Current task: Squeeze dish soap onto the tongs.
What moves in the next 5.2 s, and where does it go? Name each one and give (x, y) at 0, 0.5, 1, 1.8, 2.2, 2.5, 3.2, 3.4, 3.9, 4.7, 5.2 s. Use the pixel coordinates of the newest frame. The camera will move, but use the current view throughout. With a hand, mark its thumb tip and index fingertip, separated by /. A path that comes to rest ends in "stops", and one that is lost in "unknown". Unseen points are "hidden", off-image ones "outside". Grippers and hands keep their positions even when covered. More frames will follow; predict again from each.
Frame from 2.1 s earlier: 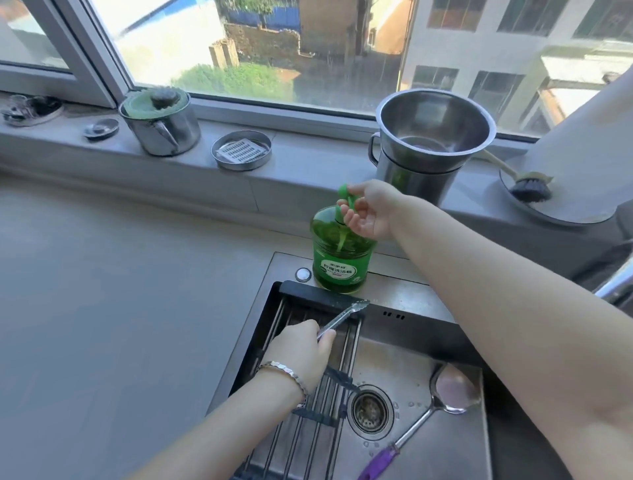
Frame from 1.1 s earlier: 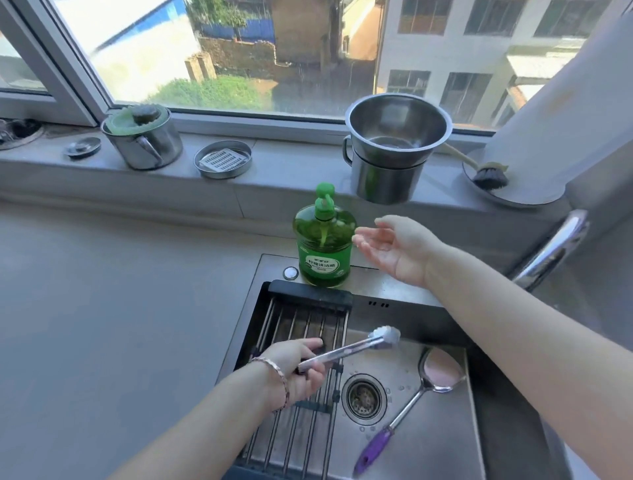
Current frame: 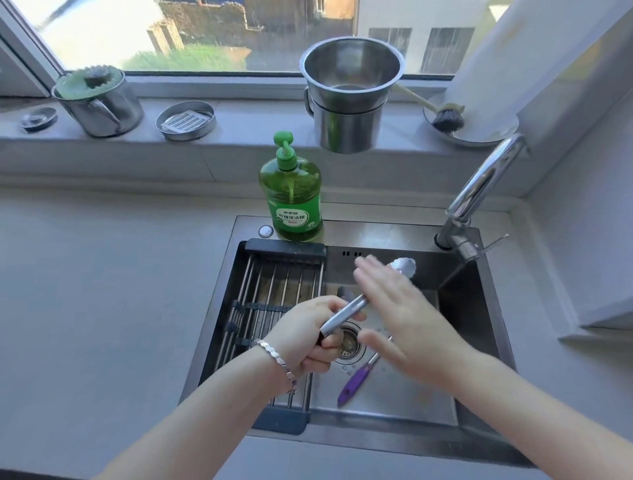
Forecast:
stainless steel tongs: (356, 305) (367, 296) (357, 302) (362, 319) (366, 311) (385, 301) (357, 308) (363, 299) (394, 305) (367, 302) (375, 297)
left hand: (339, 317)/(356, 323) (334, 316)/(349, 324) (327, 329)/(356, 325) (333, 291)/(361, 316) (338, 314)/(337, 322) (348, 310)/(356, 334) (334, 313)/(351, 316) (341, 318)/(357, 320) (372, 358)/(400, 363) (370, 323)/(362, 343) (351, 299)/(364, 353)
right hand: (345, 322)/(353, 272) (326, 367)/(332, 293) (351, 311)/(364, 263) (371, 307)/(365, 303) (390, 294)/(391, 295) (327, 351)/(349, 298) (352, 327)/(360, 299) (385, 300)/(377, 306) (423, 267)/(377, 287) (413, 287)/(401, 250) (355, 374)/(347, 301)

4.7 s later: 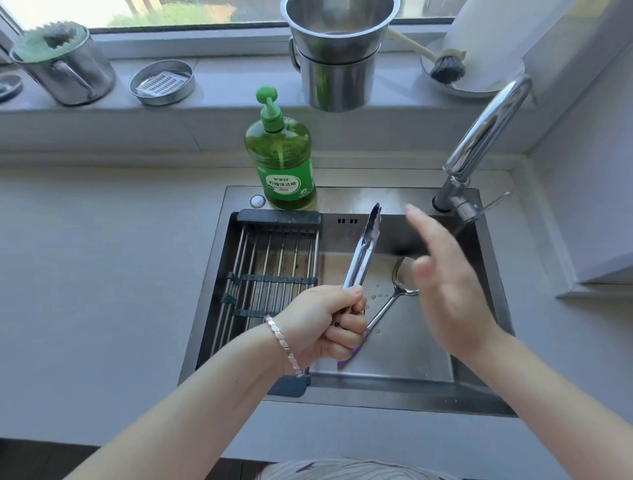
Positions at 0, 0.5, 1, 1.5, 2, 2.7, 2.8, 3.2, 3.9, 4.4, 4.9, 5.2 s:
stainless steel tongs: (360, 265) (368, 259) (363, 275) (353, 277) (374, 288) (380, 273) (379, 270) (367, 277) (374, 305) (342, 289) (267, 224) (264, 206)
left hand: (364, 286)/(356, 306) (343, 262)/(357, 316) (321, 254)/(364, 321) (335, 281)/(345, 318) (358, 299)/(343, 298) (355, 295)/(353, 291) (354, 293)/(350, 288) (338, 298)/(325, 294) (334, 316)/(349, 298) (327, 299)/(322, 321) (259, 243)/(260, 258) (254, 221)/(254, 236)
right hand: (407, 245)/(395, 209) (348, 337)/(340, 265) (351, 365)/(334, 293) (345, 366)/(335, 295) (342, 331)/(353, 278) (329, 341)/(343, 269) (335, 329)/(347, 269) (413, 268)/(409, 266) (396, 312)/(396, 314) (373, 307)/(381, 312) (292, 140)/(295, 161) (257, 92)/(254, 112)

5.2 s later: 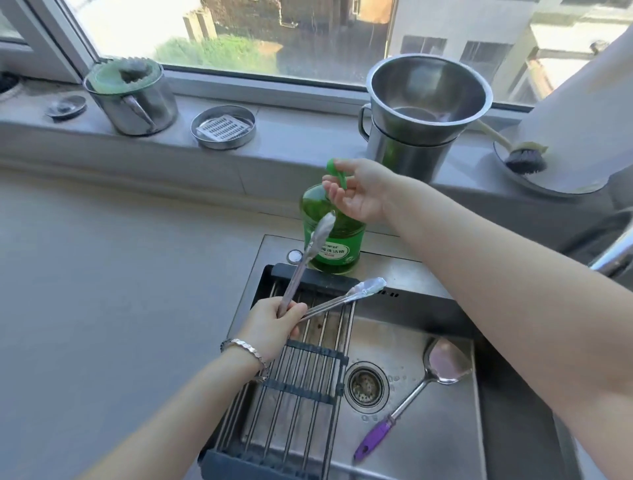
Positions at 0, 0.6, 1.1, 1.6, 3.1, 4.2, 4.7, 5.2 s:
stainless steel tongs: (316, 285) (313, 273) (322, 271) (398, 326) (429, 373) (356, 334) (342, 323) (332, 316)
left hand: (303, 300)/(302, 319) (298, 289)/(296, 309) (306, 284)/(298, 312) (362, 328)/(348, 367) (439, 404)/(407, 422) (340, 337)/(327, 380) (326, 311)/(329, 344) (333, 324)/(330, 326)
right hand: (330, 163)/(325, 185) (328, 166)/(329, 184) (366, 246)/(348, 256) (453, 369)/(445, 335) (396, 462)/(403, 389) (377, 206)/(367, 235) (328, 166)/(327, 191) (323, 170)/(328, 186)

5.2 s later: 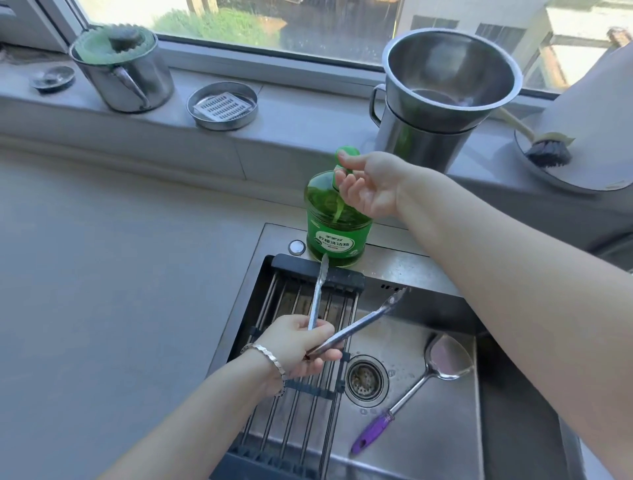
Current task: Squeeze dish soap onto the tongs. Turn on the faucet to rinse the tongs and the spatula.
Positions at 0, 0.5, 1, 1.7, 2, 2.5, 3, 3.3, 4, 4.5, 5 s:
stainless steel tongs: (336, 317) (335, 311) (412, 336) (443, 399) (442, 395) (446, 373) (443, 377) (437, 378) (480, 364) (495, 333) (503, 340)
left hand: (337, 325)/(334, 327) (332, 346)/(328, 341) (392, 378)/(389, 382) (411, 422)/(410, 423) (411, 429)/(415, 427) (423, 474)/(434, 436) (424, 476)/(444, 444) (410, 443)/(442, 434) (487, 346)/(494, 380) (498, 321)/(496, 340) (495, 315)/(504, 349)
right hand: (331, 157)/(337, 176) (380, 177)/(361, 202) (451, 386)/(446, 338) (457, 437)/(486, 446) (475, 421)/(472, 418) outside/(404, 406) outside/(425, 403) outside/(415, 417) (603, 312)/(583, 336) (590, 312)/(572, 328) (590, 324)/(570, 336)

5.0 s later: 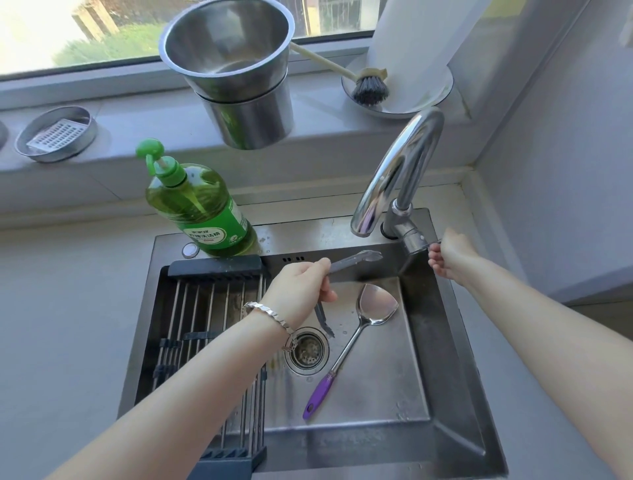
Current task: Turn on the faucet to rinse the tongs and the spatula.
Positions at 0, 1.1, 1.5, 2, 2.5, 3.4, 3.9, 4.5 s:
stainless steel tongs: (328, 277) (320, 342) (313, 350) (336, 309) (338, 303) (364, 282) (323, 326) (375, 316)
left hand: (323, 257)/(324, 285) (333, 392)/(328, 402) (315, 391)/(308, 411) (361, 273)/(344, 297) (359, 263)/(344, 294) (315, 290)/(330, 297) (273, 308)/(286, 307) (342, 281)/(336, 293)
right hand: (447, 235)/(430, 251) (321, 274)/(307, 294) (329, 285)/(326, 295) (351, 321)/(360, 293) (340, 286)/(333, 276) (378, 273)/(372, 273) (339, 316)/(341, 327) (393, 323)/(405, 338)

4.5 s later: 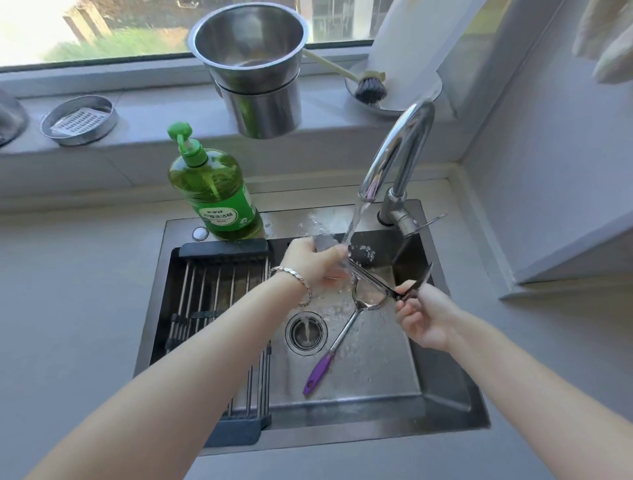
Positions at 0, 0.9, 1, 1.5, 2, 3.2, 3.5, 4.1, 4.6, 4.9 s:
stainless steel tongs: (376, 279) (336, 260) (340, 264) (294, 289) (281, 283) (343, 244) (333, 233) (201, 200) (194, 222) (233, 214)
metal spatula with purple handle: (345, 331) (345, 331) (345, 331) (345, 331) (345, 329) (356, 317) (360, 319) (293, 273) (303, 268) (328, 261)
left hand: (348, 247)/(344, 256) (346, 264)/(343, 275) (349, 277)/(349, 282) (303, 298)/(293, 289) (287, 287)/(281, 271) (377, 239)/(366, 250) (358, 234)/(349, 232) (207, 202)/(211, 225) (196, 222)/(209, 239) (238, 209)/(247, 228)
right hand: (391, 290)/(402, 299) (346, 326)/(340, 336) (362, 340)/(356, 348) (337, 359)/(334, 356) (340, 394)/(327, 373) (358, 250)/(335, 243) (343, 245)/(331, 269) (332, 281)/(325, 281) (372, 280)/(366, 295) (395, 269)/(387, 283)

